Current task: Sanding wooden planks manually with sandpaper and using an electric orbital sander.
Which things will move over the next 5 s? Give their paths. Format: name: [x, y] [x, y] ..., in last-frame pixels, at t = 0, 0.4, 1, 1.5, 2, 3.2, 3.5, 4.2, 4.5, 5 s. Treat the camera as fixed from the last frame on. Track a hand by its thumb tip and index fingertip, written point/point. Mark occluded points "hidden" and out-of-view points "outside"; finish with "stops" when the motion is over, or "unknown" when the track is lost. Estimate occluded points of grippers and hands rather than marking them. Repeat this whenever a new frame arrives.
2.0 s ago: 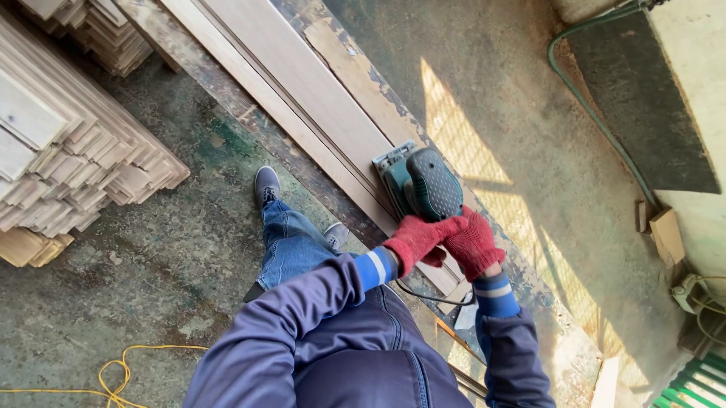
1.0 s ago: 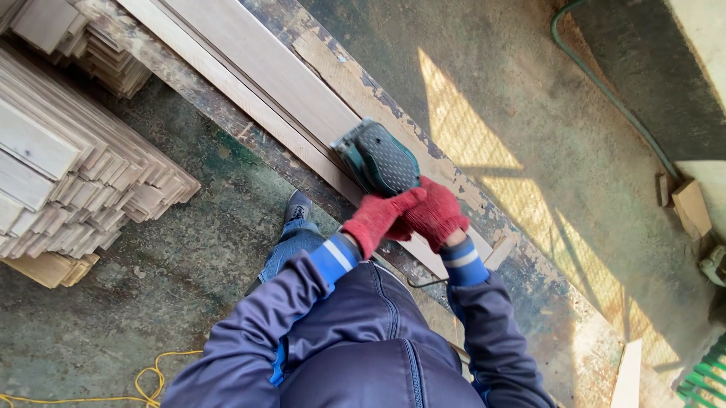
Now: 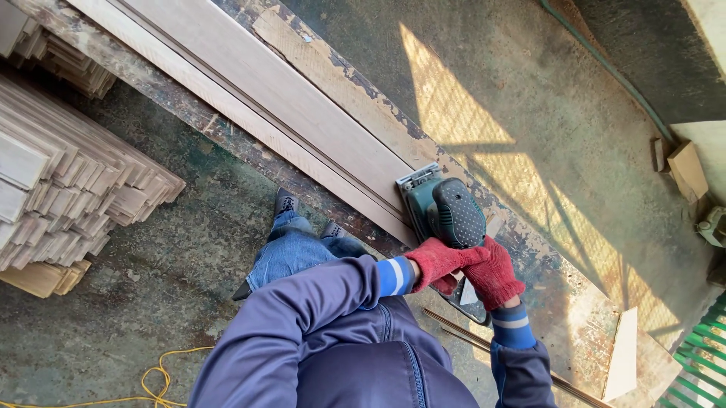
teal electric orbital sander: [442, 210] [416, 179] [423, 193] [473, 229] [436, 193] [472, 226] [446, 223] [479, 222] [446, 194] [404, 200]
left hand: [484, 253]/[462, 263] [462, 215]/[445, 229] [473, 232]/[453, 242] [511, 273]/[491, 283] [481, 231]/[464, 239] [323, 208]/[331, 217] [359, 214]/[364, 222] [348, 212]/[353, 219] [348, 207]/[352, 213] [359, 203]/[364, 208]
right hand: [461, 253]/[469, 254] [448, 213]/[444, 204] [450, 235]/[452, 228] [499, 270]/[499, 265] [466, 228]/[465, 220] [479, 260]/[497, 253] [457, 261]/[476, 253] [488, 253]/[505, 250] [454, 233]/[472, 223] [415, 241]/[436, 225]

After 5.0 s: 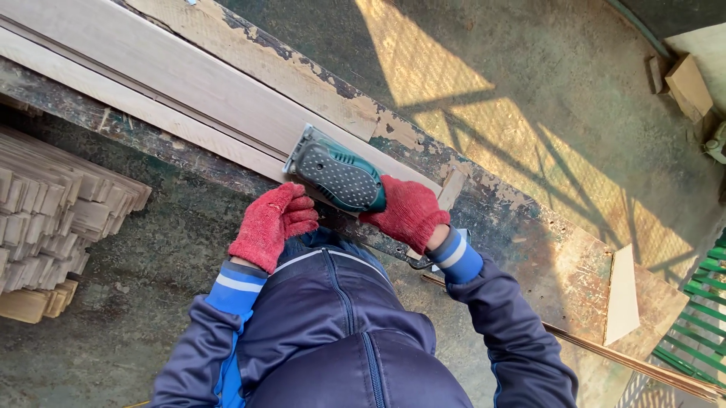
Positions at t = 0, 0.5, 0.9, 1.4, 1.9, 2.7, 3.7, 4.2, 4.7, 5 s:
teal electric orbital sander: [336, 173] [420, 210] [435, 206] [373, 183] [317, 145] [247, 98] [444, 194] [383, 174] [268, 117] [195, 80]
left hand: [290, 184]/[301, 188] [292, 189]/[302, 195] [287, 195]/[297, 200] [331, 214]/[334, 210] [363, 187]/[362, 188] [310, 114]/[321, 134] [485, 234]/[479, 236] [434, 209]/[436, 213] [325, 144]/[331, 157] [246, 104]/[261, 122]
right hand: [351, 216]/[379, 195] [427, 245]/[452, 234] [444, 239]/[468, 229] [383, 218]/[410, 207] [356, 186]/[365, 171] [303, 131]/[304, 129] [462, 239]/[470, 235] [422, 217]/[424, 192] [301, 153]/[318, 155] [232, 119]/[255, 117]

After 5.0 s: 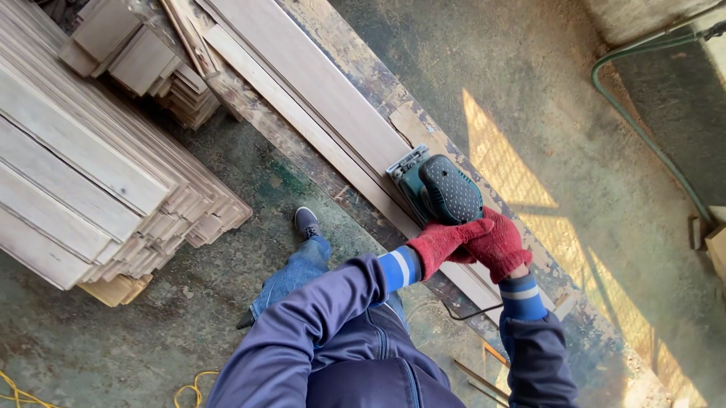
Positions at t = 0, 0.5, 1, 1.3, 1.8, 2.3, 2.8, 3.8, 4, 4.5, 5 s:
teal electric orbital sander: [438, 189] [394, 141] [336, 99] [297, 54] outside outside [363, 103] [474, 223] [459, 209] [409, 157] [464, 217]
left hand: [491, 226]/[471, 229] [443, 169]/[428, 179] [379, 116]/[369, 130] [333, 60]/[332, 85] outside [280, 15]/[291, 34] [407, 127]/[401, 134] [515, 273]/[496, 269] [504, 255]/[484, 253] [449, 183]/[441, 200] [519, 259]/[491, 263]
right hand: [465, 227]/[472, 226] [421, 175]/[426, 169] [360, 131]/[371, 122] [314, 85]/[330, 82] [264, 4]/[281, 10] [298, 22]/[303, 37] [396, 136]/[392, 133] [490, 265]/[492, 270] [474, 252]/[478, 251] [447, 211]/[453, 210] [502, 268]/[505, 267]

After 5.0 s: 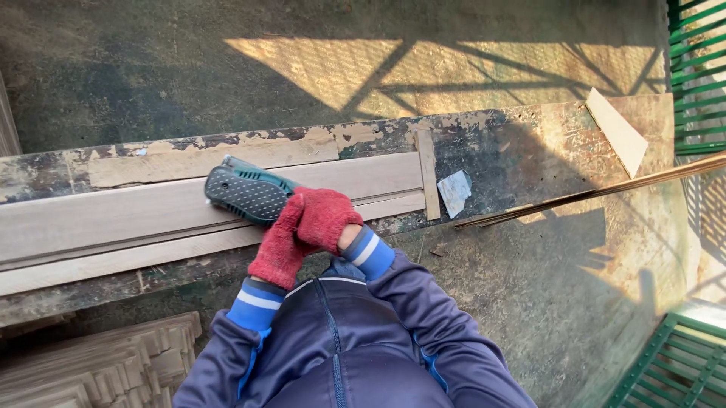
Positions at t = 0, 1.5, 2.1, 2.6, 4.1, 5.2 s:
teal electric orbital sander: [252, 192] [506, 151] [523, 166] stops
small pale blue sandpaper piece: [455, 193] [455, 193] [455, 193] [455, 179] [358, 175] [217, 207]
left hand: [301, 188]/[310, 200] [501, 207]/[487, 204] [301, 197]/[306, 196] [162, 203]/[154, 200] [71, 180]/[18, 160] [68, 181]/[16, 160]
right hand: [323, 192]/[333, 183] [508, 180]/[520, 182] [464, 195]/[481, 175] [444, 186]/[452, 178] [339, 200]/[343, 186] [227, 230]/[219, 214]

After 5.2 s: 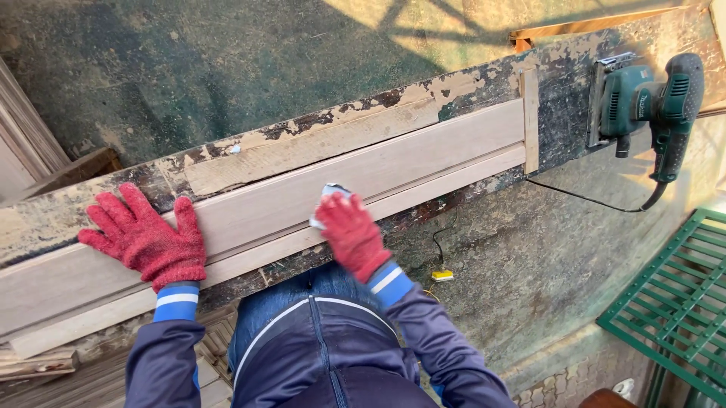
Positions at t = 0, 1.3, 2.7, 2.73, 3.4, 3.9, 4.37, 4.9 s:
small pale blue sandpaper piece: [330, 201] [428, 147] [379, 179] [397, 177] [265, 213] [248, 205] [399, 177] [299, 207]
left hand: [186, 202]/[127, 188] [169, 201]/[111, 187] [167, 203]/[122, 188] [167, 203]/[122, 188] [164, 203]/[121, 188] [163, 204]/[117, 189] [165, 202]/[108, 191] [171, 188]/[107, 180]
right hand: [339, 220]/[330, 206] [400, 168]/[402, 149] [367, 206]/[365, 188] [388, 198]/[388, 180] [272, 239]/[266, 221] [250, 237]/[244, 217] [398, 202]/[392, 179] [323, 234]/[298, 219]

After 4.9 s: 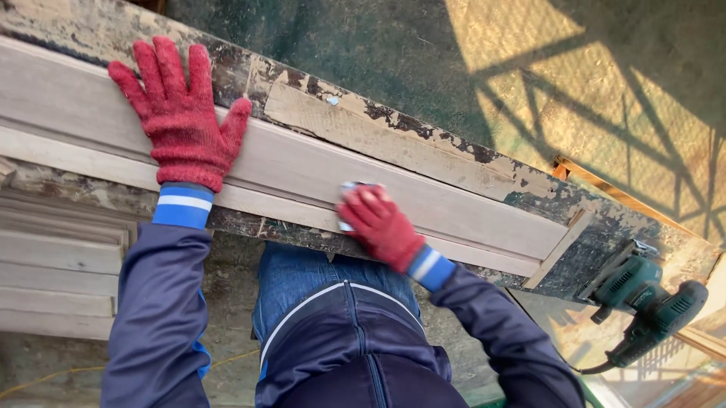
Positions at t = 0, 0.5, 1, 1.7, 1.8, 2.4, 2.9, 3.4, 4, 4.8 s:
small pale blue sandpaper piece: [354, 197] [449, 218] [386, 204] [436, 219] [438, 221] [444, 219] [413, 183] [342, 156] [307, 184] [445, 206]
left hand: [253, 94]/[201, 40] [252, 91]/[198, 33] [244, 93]/[191, 32] [245, 95]/[192, 35] [245, 94]/[193, 35] [240, 94]/[191, 41] [239, 95]/[191, 43] [239, 97]/[189, 43] [238, 98]/[191, 45] [304, 132]/[284, 95]
right hand: [346, 231]/[338, 204] [442, 240]/[432, 219] [384, 229]/[369, 207] [428, 244]/[418, 221] [428, 242]/[421, 220] [427, 242]/[423, 216] [398, 215]/[400, 185] [338, 201]/[335, 167] [307, 220]/[304, 188] [448, 220]/[453, 206]

